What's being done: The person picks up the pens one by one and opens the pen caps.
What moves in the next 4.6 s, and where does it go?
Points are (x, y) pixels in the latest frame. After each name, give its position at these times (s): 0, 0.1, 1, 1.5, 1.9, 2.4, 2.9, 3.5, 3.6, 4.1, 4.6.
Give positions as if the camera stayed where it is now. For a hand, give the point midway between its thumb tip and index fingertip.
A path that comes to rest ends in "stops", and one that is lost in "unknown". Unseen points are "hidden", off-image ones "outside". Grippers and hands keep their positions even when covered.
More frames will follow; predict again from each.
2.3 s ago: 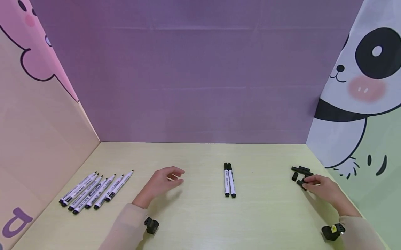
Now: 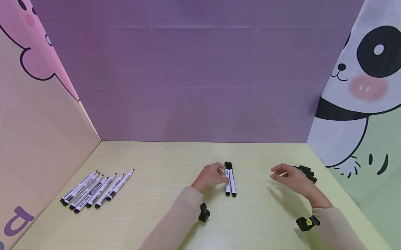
white marker pen: (227, 182) (228, 182) (220, 181) (221, 177) (225, 178) (229, 178) (229, 178) (226, 173) (226, 172) (227, 170) (227, 167)
black pen cap: (226, 165) (226, 165) (226, 165) (229, 161) (235, 161) (242, 162) (244, 162) (241, 162) (241, 162) (240, 161) (242, 159)
left hand: (222, 173) (222, 174) (217, 175) (219, 172) (224, 172) (228, 174) (228, 173) (230, 169) (230, 169) (230, 167) (226, 166)
right hand: (263, 172) (261, 172) (249, 172) (245, 169) (240, 166) (238, 161) (236, 161) (233, 161) (232, 160) (232, 160) (235, 156)

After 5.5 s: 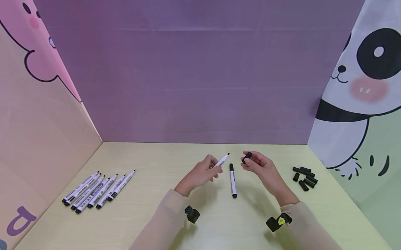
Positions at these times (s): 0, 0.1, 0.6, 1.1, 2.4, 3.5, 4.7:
white marker pen: (217, 165) (217, 165) (206, 163) (192, 161) (147, 172) (134, 179) (130, 182)
black pen cap: (247, 157) (247, 157) (244, 157) (246, 157) (248, 160) (249, 161) (258, 163)
left hand: (214, 166) (214, 165) (203, 162) (191, 160) (146, 168) (133, 175) (144, 167)
right hand: (237, 156) (237, 156) (238, 159) (238, 159) (240, 161) (242, 162) (251, 163)

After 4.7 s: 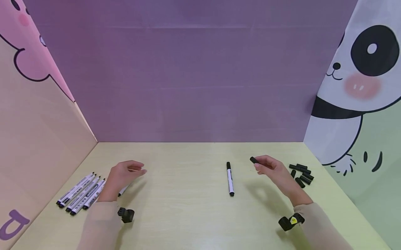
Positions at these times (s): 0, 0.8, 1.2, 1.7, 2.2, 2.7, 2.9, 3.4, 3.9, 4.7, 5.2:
black pen cap: (254, 161) (272, 160) (281, 159) (284, 162) (283, 165) (283, 170) stops
left hand: (142, 168) (154, 167) (161, 168) (169, 169) (172, 170) (172, 170) (173, 170) (186, 172) (203, 173) (222, 175) (223, 175)
right hand: (247, 162) (265, 160) (272, 159) (276, 163) (275, 165) (275, 166) (275, 166) (274, 164) (265, 163) (252, 164) (246, 166)

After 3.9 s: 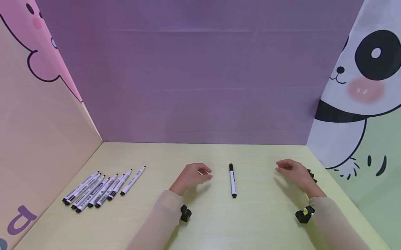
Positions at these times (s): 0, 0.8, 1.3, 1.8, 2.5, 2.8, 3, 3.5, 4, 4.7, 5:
white marker pen: (233, 184) (233, 184) (232, 184) (228, 183) (229, 180) (229, 180) (229, 180) (226, 181) (225, 175) (224, 171) (224, 172)
black pen cap: (231, 167) (231, 167) (231, 167) (233, 167) (239, 164) (241, 164) (243, 164) (242, 166) (240, 166) stops
left hand: (205, 174) (225, 176) (226, 176) (224, 176) (228, 173) (230, 173) (230, 173) (228, 174) (228, 172) stops
right hand: (268, 165) (255, 166) (248, 167) (246, 166) (243, 162) (242, 162) (241, 163) (236, 165) (233, 165) stops

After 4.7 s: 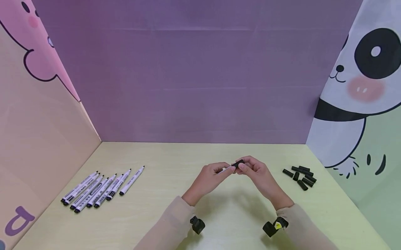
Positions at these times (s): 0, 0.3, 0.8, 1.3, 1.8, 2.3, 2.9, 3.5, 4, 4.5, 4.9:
white marker pen: (223, 171) (223, 171) (223, 173) (220, 170) (204, 166) (186, 161) (167, 163) (155, 166) (146, 175) (144, 176) (144, 180)
black pen cap: (237, 165) (238, 165) (238, 164) (246, 157) (248, 157) (251, 158) (250, 158) (252, 158) (255, 159) stops
left hand: (229, 169) (229, 170) (228, 173) (216, 168) (201, 166) (183, 161) (168, 161) (155, 164) (145, 171) stops
right hand: (231, 163) (231, 164) (231, 164) (239, 156) (241, 156) (241, 156) (242, 160) (245, 161) (248, 161) stops

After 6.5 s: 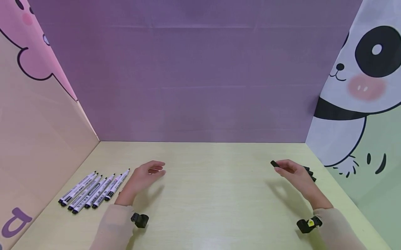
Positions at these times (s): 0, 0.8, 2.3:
black pen cap: (275, 165) (286, 168) (284, 178)
left hand: (160, 167) (172, 169) (177, 173)
right hand: (267, 164) (277, 167) (278, 176)

